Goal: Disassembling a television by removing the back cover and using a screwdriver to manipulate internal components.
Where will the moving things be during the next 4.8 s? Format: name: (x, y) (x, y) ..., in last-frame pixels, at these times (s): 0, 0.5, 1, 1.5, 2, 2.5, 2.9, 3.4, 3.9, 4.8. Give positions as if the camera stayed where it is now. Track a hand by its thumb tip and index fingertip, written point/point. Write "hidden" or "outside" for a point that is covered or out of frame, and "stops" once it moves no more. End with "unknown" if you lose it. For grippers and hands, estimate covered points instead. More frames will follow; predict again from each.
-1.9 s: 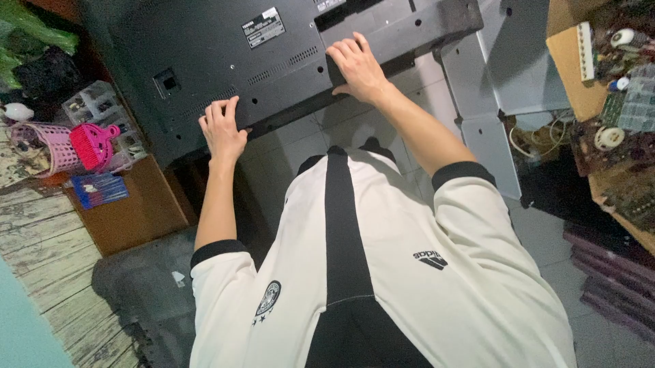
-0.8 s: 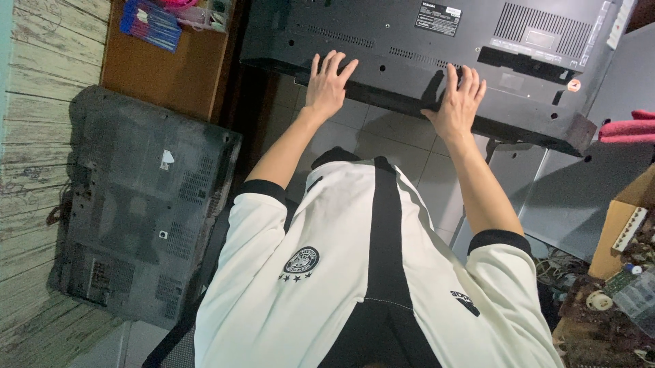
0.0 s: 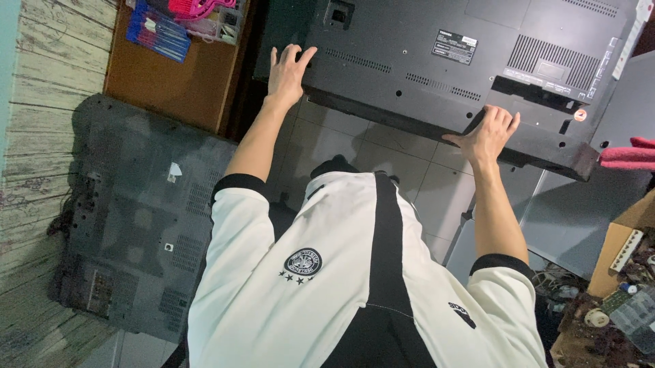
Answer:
black plastic TV back cover: (453, 57) (457, 56) (453, 55) (458, 52) (452, 56) (454, 61) (452, 68) (447, 73) (445, 76) (457, 74)
left hand: (295, 87)/(313, 49) (286, 80)/(308, 50) (286, 80)/(308, 54) (288, 81)/(310, 53) (283, 77)/(305, 50) (290, 81)/(309, 53) (295, 87)/(311, 51) (361, 117)/(378, 77) (362, 124)/(384, 78) (416, 125)/(422, 100)
right hand: (442, 136)/(486, 109) (445, 135)/(489, 107) (441, 135)/(483, 107) (446, 135)/(490, 106) (441, 130)/(484, 103) (442, 133)/(479, 105) (438, 135)/(479, 106) (468, 129)/(478, 103) (461, 144)/(474, 106) (435, 140)/(472, 111)

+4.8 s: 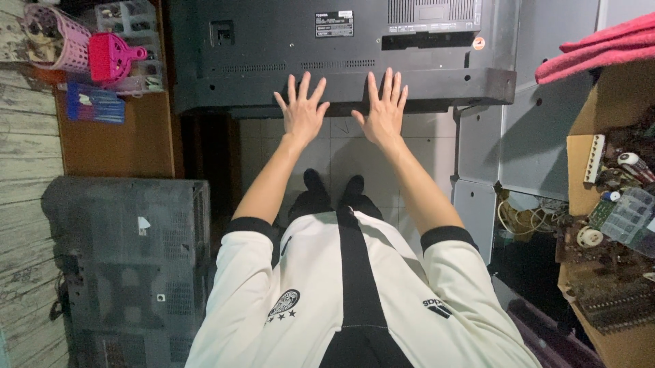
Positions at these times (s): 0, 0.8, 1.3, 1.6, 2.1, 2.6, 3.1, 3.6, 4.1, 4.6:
black plastic TV back cover: (343, 43) (335, 26) (336, 47) (333, 64) (335, 71) stops
left hand: (328, 104)/(323, 79) (329, 105)/(325, 91) (330, 100)/(325, 97) (328, 110)/(323, 101) (324, 110)/(317, 86) (322, 110)/(320, 87) (324, 113)/(324, 89) (325, 113)/(322, 90) (326, 118)/(333, 102) (327, 119)/(334, 101)
right hand: (352, 112)/(371, 72) (331, 110)/(335, 92) (330, 114)/(333, 98) (331, 117)/(332, 102) (330, 125)/(367, 109) (324, 123)/(363, 106) (328, 121)/(362, 104) stops

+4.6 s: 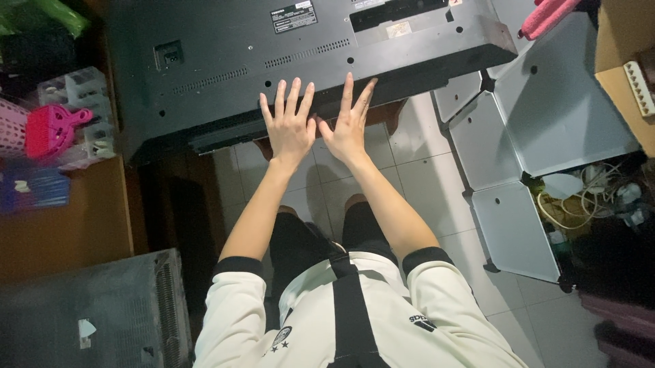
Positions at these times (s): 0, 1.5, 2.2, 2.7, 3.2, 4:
left hand: (311, 117)/(314, 85) (281, 106)/(287, 71) (295, 108)/(286, 78) (292, 105)/(297, 75) (306, 107)/(296, 75) (300, 97)/(321, 85)
right hand: (317, 120)/(351, 72) (305, 120)/(348, 83) (304, 121)/(332, 83) (324, 126)/(352, 102) (353, 112)/(362, 102) (362, 118)/(350, 109)

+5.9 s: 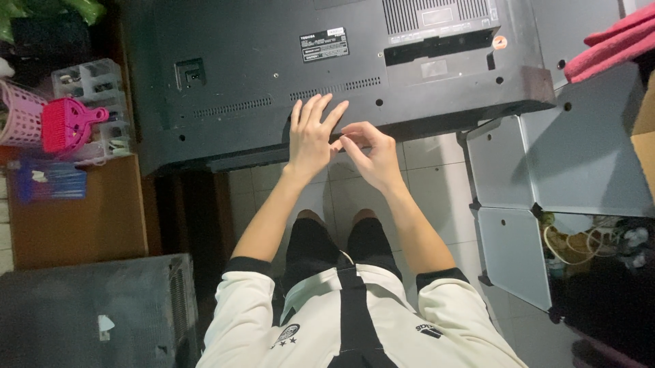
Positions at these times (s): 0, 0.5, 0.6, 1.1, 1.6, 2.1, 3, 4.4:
black plastic TV back cover: (333, 59) (335, 38) (335, 37) (344, 43) (343, 37) (343, 38) (344, 43) (326, 21)
left hand: (351, 136)/(345, 104) (315, 144)/(330, 100) (310, 145)/(326, 101) (289, 145)/(295, 102) (288, 142)/(292, 101) (289, 142)/(292, 100) (286, 143)/(295, 104) (262, 142)/(269, 99)
right hand: (342, 140)/(341, 131) (348, 136)/(351, 100) (358, 142)/(355, 93) (387, 133)/(400, 84) (388, 129)/(403, 77) (387, 129)/(402, 77) (387, 135)/(400, 83) (388, 130)/(401, 69)

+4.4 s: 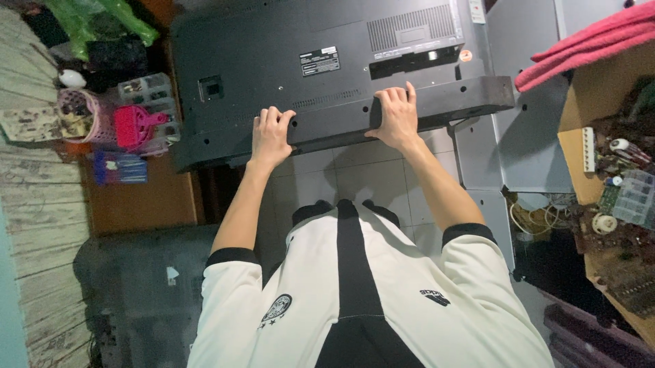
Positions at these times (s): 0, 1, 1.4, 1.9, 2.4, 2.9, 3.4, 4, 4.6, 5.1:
black plastic TV back cover: (327, 67) (282, 90) (247, 128) (202, 191) (174, 253) (160, 311) (144, 321) (130, 324) (125, 331) (139, 331)
left hand: (286, 145)/(291, 117) (276, 182)/(274, 153) (275, 216)/(256, 189) (256, 262)/(227, 242) (240, 303)/(208, 291) (234, 346)/(197, 339) (217, 349)/(179, 344) (201, 352)/(164, 349) (192, 351)/(158, 352) (203, 347)/(174, 349)
right hand: (370, 136)/(376, 97) (361, 140)/(352, 98) (336, 156)/(319, 116) (298, 189)/(269, 156) (263, 223)/(226, 201) (238, 259)/(198, 252) (216, 268)/(176, 263) (200, 273)/(160, 267) (186, 283)/(148, 278) (193, 285)/(162, 282)

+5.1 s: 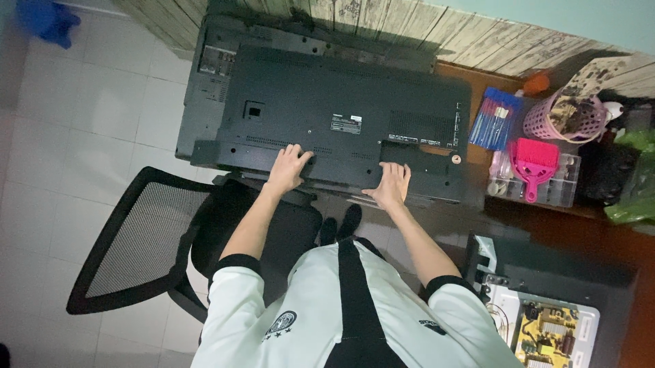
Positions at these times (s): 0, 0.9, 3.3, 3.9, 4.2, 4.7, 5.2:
left hand: (300, 183)/(310, 155) (325, 188)/(331, 169) outside outside outside outside outside
right hand: (364, 193)/(381, 164) (365, 194)/(380, 176) outside outside outside outside outside

